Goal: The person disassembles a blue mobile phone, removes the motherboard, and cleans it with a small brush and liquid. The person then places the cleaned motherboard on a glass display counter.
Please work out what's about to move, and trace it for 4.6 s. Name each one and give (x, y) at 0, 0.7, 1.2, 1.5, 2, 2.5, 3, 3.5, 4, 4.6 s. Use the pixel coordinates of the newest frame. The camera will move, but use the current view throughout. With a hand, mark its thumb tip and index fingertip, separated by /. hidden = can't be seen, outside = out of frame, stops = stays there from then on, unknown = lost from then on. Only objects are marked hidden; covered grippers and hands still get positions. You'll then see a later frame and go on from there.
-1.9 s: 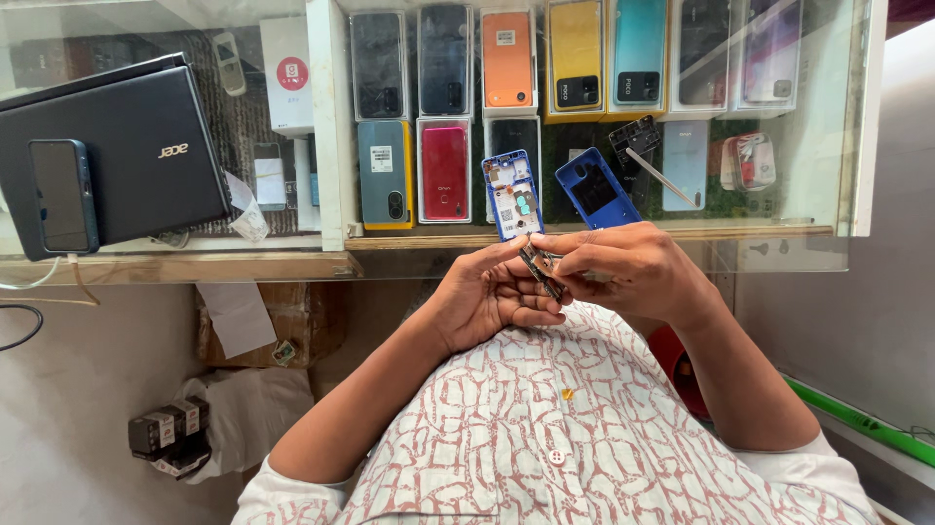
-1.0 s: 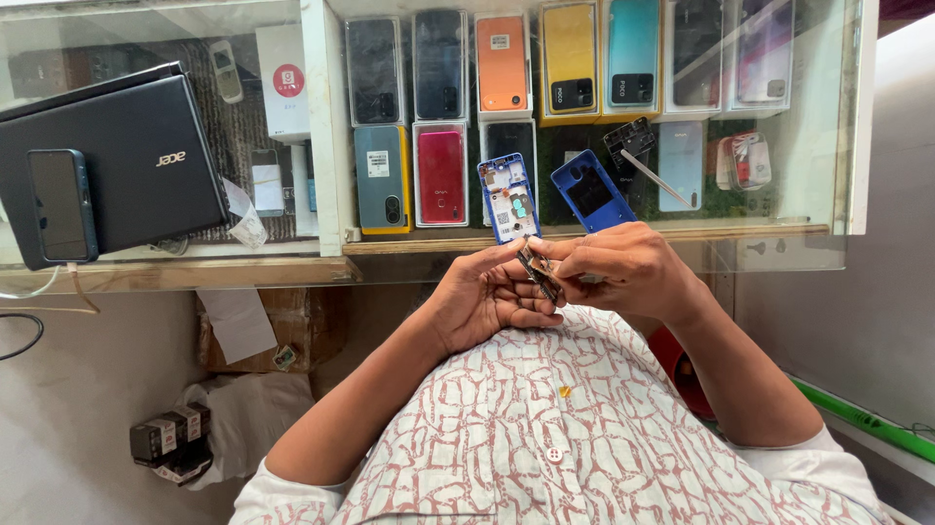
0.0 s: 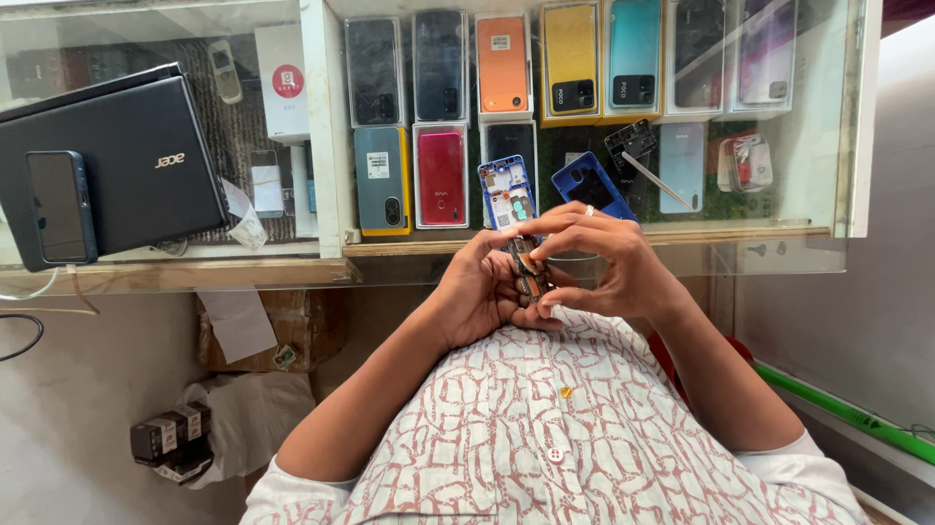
phone motherboard: (532, 270) (543, 244) (540, 263) stops
left hand: (503, 227)/(561, 281) (525, 268)/(539, 200) (527, 305)/(543, 214) (539, 313)/(535, 214) (549, 313)/(535, 216) (554, 310)/(537, 218) (551, 305)/(533, 217) stops
right hand: (540, 309)/(540, 260) (532, 281)/(554, 227) (537, 311)/(551, 247) (551, 274)/(549, 252) (557, 277)/(555, 261) (552, 283)/(561, 267) (550, 274)/(557, 267) (547, 273)/(565, 267) (541, 276)/(562, 266) (542, 276)/(566, 274)

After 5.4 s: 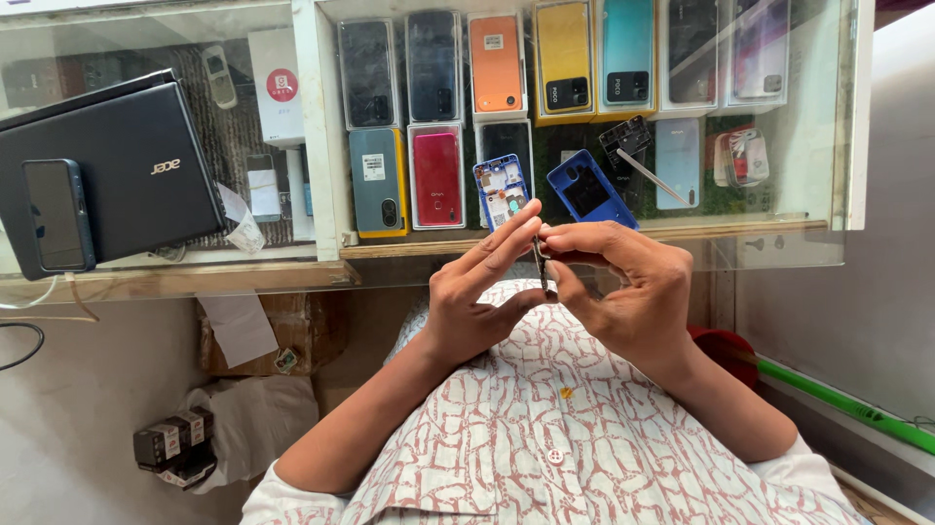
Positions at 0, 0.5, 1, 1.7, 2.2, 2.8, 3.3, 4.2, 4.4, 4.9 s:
phone motherboard: (541, 265) (543, 272) (543, 269) (546, 267) (543, 266) (546, 270) (535, 273) (531, 267) (526, 267) (504, 256)
left hand: (554, 297)/(536, 220) (550, 298)/(541, 230) (550, 296)/(540, 229) (550, 292)/(546, 234) (551, 293)/(542, 234) (552, 289)/(541, 237) (552, 309)/(528, 246) (545, 305)/(523, 228) (541, 308)/(515, 228) (514, 306)/(484, 210)
right hand: (559, 259)/(557, 238) (553, 261)/(546, 235) (552, 263)/(551, 247) (553, 269)/(552, 243) (545, 282)/(555, 256) (546, 276)/(561, 260) (567, 256)/(565, 244) (542, 262)/(555, 257) (548, 252)/(551, 246) (569, 251)/(564, 241)

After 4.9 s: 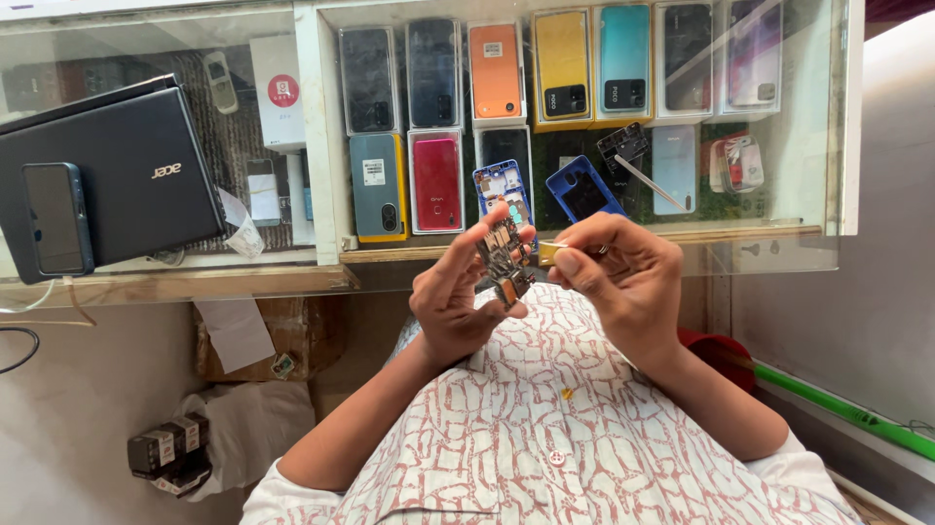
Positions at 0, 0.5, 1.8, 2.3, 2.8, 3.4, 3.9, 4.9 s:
phone motherboard: (505, 261) (473, 245) (476, 267) (482, 261) (479, 251) (503, 230) (523, 215) (604, 284)
small yellow phone component: (549, 254) (580, 207) hidden hidden hidden (524, 143) stops
left hand: (515, 311)/(486, 216) (431, 275)/(479, 190) (426, 293)/(495, 216) (432, 282)/(503, 209) (429, 274)/(499, 202) (488, 274)/(500, 184) (524, 264)/(504, 170) (537, 299)/(559, 263)
right hand: (569, 256)/(564, 246) (598, 202)/(594, 197) (572, 171)/(566, 164) (549, 158)/(542, 159) (532, 142)/(536, 136) (534, 142)/(534, 154) (593, 206)/(565, 222) (666, 266)/(644, 284)

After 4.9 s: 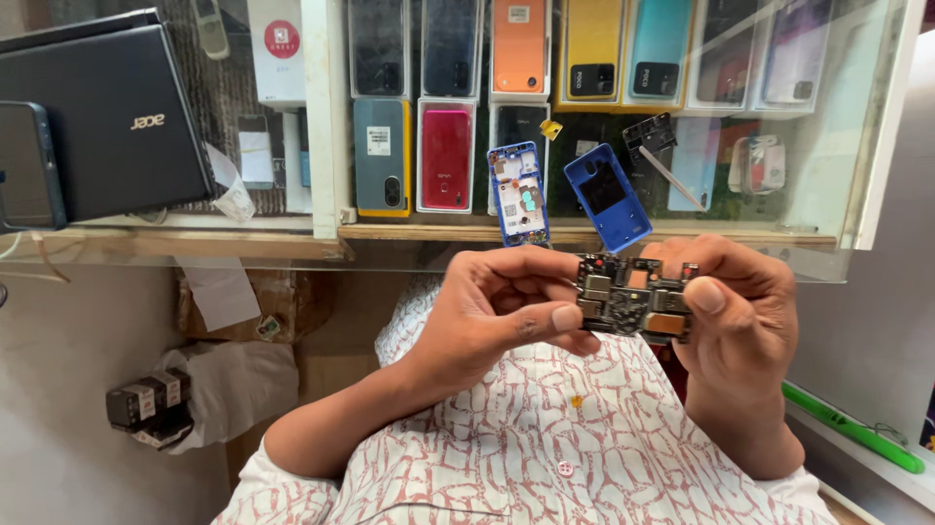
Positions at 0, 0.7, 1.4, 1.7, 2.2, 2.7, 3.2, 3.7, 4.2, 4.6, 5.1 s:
phone motherboard: (636, 296) (641, 317) (637, 310) (636, 312) (629, 308) (619, 298) (603, 298) (594, 287) (596, 283) (589, 274) (591, 277)
left hand: (565, 309)/(587, 268) (569, 326)/(599, 301) (566, 316)/(593, 298) (567, 314)/(591, 297) (561, 315)/(585, 290) (553, 317)/(576, 282) (568, 334)/(577, 282) (549, 295)/(568, 273) (539, 291)/(568, 274) (539, 284)/(566, 270) (539, 281)/(567, 270)
right hand: (706, 284)/(674, 298) (717, 300)/(683, 323) (711, 299)/(677, 321) (707, 305)/(676, 324) (702, 301)/(672, 320) (686, 274)/(652, 292) (645, 259)/(620, 278) (644, 262)/(606, 271) (656, 268)/(621, 273) (676, 243)/(657, 245) (667, 260)/(642, 266)

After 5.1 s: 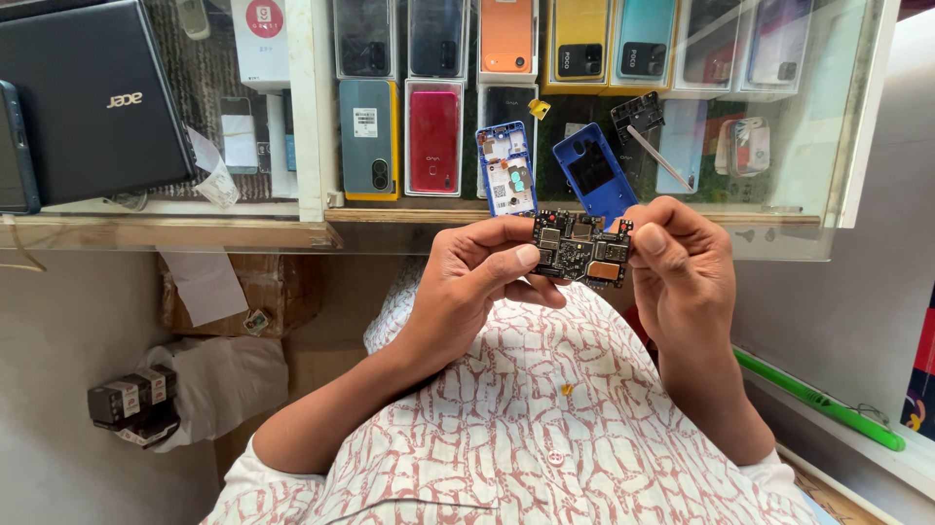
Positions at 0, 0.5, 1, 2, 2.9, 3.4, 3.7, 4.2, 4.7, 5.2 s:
phone motherboard: (581, 248) (584, 244) (592, 223) (537, 225) outside outside outside outside outside outside
left hand: (528, 252)/(557, 242) (533, 249)/(559, 230) (563, 223)/(578, 210) (527, 215)/(530, 188) outside outside outside outside outside outside
right hand: (657, 230)/(633, 238) (641, 235)/(629, 231) (627, 219)/(620, 224) (563, 240)/(563, 223) outside outside outside outside outside outside

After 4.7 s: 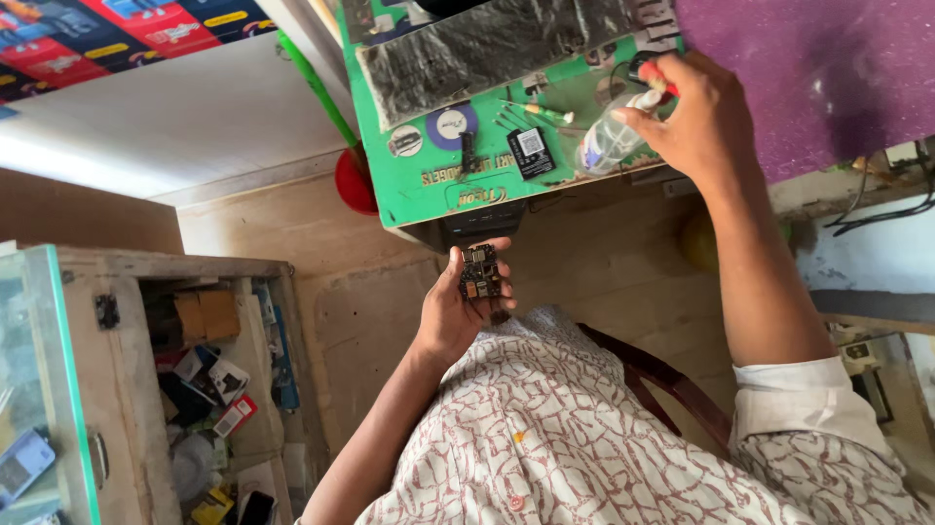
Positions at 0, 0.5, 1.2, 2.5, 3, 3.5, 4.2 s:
phone motherboard: (479, 271) (383, 318) outside outside outside outside outside
clear plastic spray bottle: (619, 133) (621, 126) (148, 414) outside stops
red toothbrush: (657, 77) (644, 94) (96, 429) outside outside outside hidden
left hand: (451, 247)/(502, 243) (360, 292)/(403, 277) (154, 506)/(160, 488) outside outside outside outside
right hand: (625, 116)/(652, 83) (617, 126)/(648, 105) (105, 448)/(84, 427) outside outside outside outside

